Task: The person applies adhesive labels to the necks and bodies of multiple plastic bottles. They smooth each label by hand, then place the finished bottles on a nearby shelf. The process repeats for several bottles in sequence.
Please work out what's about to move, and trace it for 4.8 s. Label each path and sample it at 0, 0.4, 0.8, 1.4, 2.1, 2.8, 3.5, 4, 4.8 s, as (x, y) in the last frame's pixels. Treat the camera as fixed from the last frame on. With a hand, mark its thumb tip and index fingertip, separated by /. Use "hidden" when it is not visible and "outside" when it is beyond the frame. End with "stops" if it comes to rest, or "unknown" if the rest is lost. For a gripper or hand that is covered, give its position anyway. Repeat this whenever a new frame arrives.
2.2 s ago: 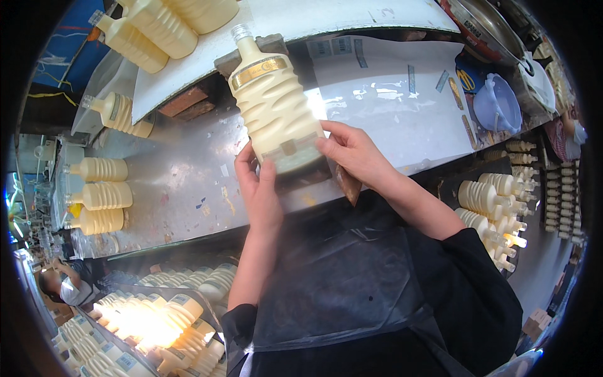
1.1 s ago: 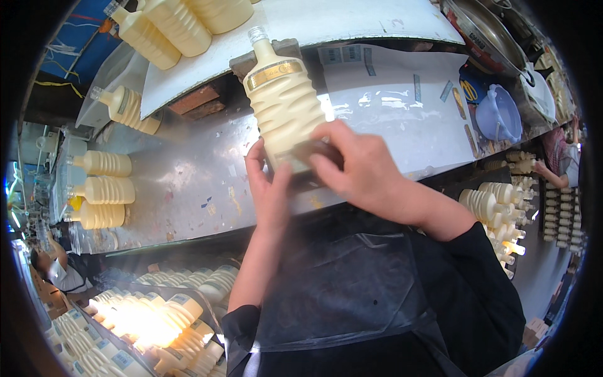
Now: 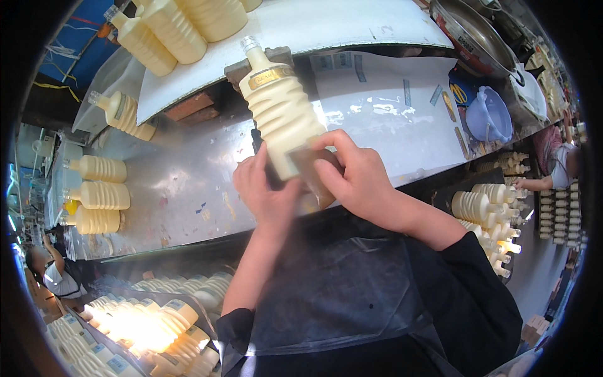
cream ribbed bottle with gold band: (284, 115) (277, 116) (283, 114) (282, 112) (277, 115) (265, 112) (272, 114) (277, 113) (278, 112)
flat brown scraper: (313, 172) (341, 155) (313, 168) (314, 171) (335, 155) (351, 135) (333, 173) stops
pale green label with gold crest: (296, 158) (297, 157) hidden hidden (296, 158) (266, 161) (285, 159) (292, 158) (293, 157)
left hand: (300, 173)/(265, 143) (290, 175)/(257, 145) (302, 172)/(269, 141) (299, 173)/(271, 140) (291, 174)/(256, 144) (273, 166)/(245, 141) (284, 171)/(248, 142) (291, 171)/(258, 140) (297, 166)/(260, 137)
right hand: (329, 158)/(328, 141) (347, 142)/(344, 134) (324, 158)/(320, 142) (323, 161)/(318, 146) (339, 143)/(336, 133) (358, 124)/(347, 112) (323, 147)/(319, 143) (322, 143)/(320, 139) (324, 144)/(323, 140)

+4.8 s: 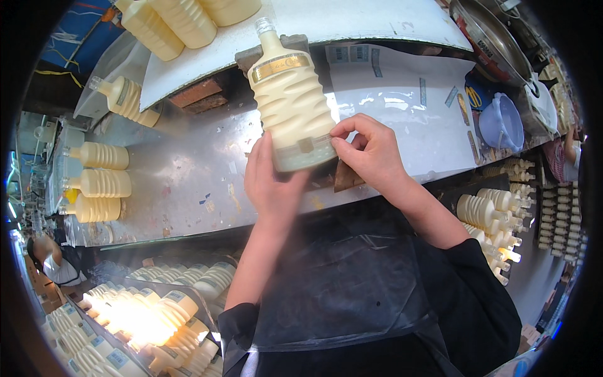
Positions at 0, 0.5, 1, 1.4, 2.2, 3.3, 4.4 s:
pale green label with gold crest: (304, 152) (305, 152) (305, 153) (306, 153) (330, 147) hidden hidden
left hand: (307, 161)/(270, 130) (309, 162)/(270, 130) (307, 165)/(257, 132) (308, 169)/(253, 133) (315, 143)/(315, 132) (243, 143)/(251, 127) (292, 170)/(258, 140)
right hand: (337, 140)/(336, 135) (338, 142)/(336, 136) (337, 144)/(337, 138) (338, 147)/(338, 137) (340, 135)/(338, 129) (295, 193)/(300, 185) unknown

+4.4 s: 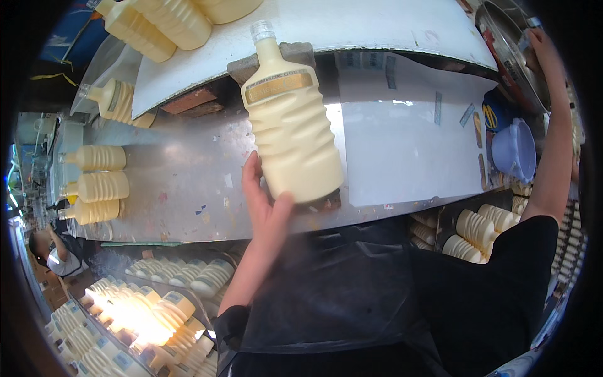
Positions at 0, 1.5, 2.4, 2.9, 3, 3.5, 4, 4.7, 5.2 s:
flat brown scraper: hidden (357, 199) (358, 202) (359, 202) (365, 196) (374, 183) (383, 192) (376, 210) (363, 203)
pale green label with gold crest: hidden (304, 174) (306, 174) (308, 173) (308, 173) (320, 174) (309, 173) (294, 175) (303, 179)
left hand: (289, 191)/(255, 154) (279, 175)/(263, 152) (279, 178)/(264, 150) (283, 179)/(264, 150) (292, 185)/(266, 151) (319, 187)/(273, 158) (305, 188)/(265, 154) (290, 189)/(257, 154) (273, 185)/(259, 156)

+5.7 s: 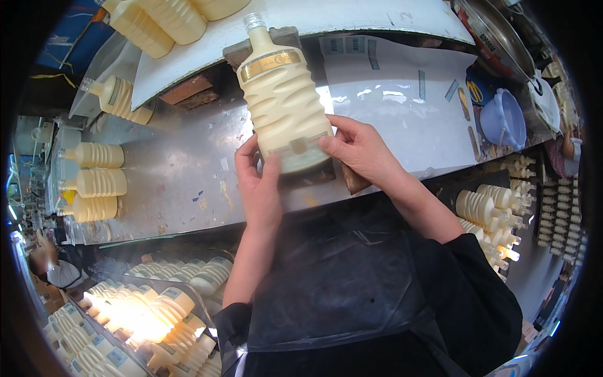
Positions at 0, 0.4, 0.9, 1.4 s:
flat brown scraper: (353, 177) (354, 177) (312, 152) hidden
right hand: (319, 141)/(314, 121) (319, 141)/(316, 123) (320, 154)/(309, 132) (306, 159)/(290, 140)

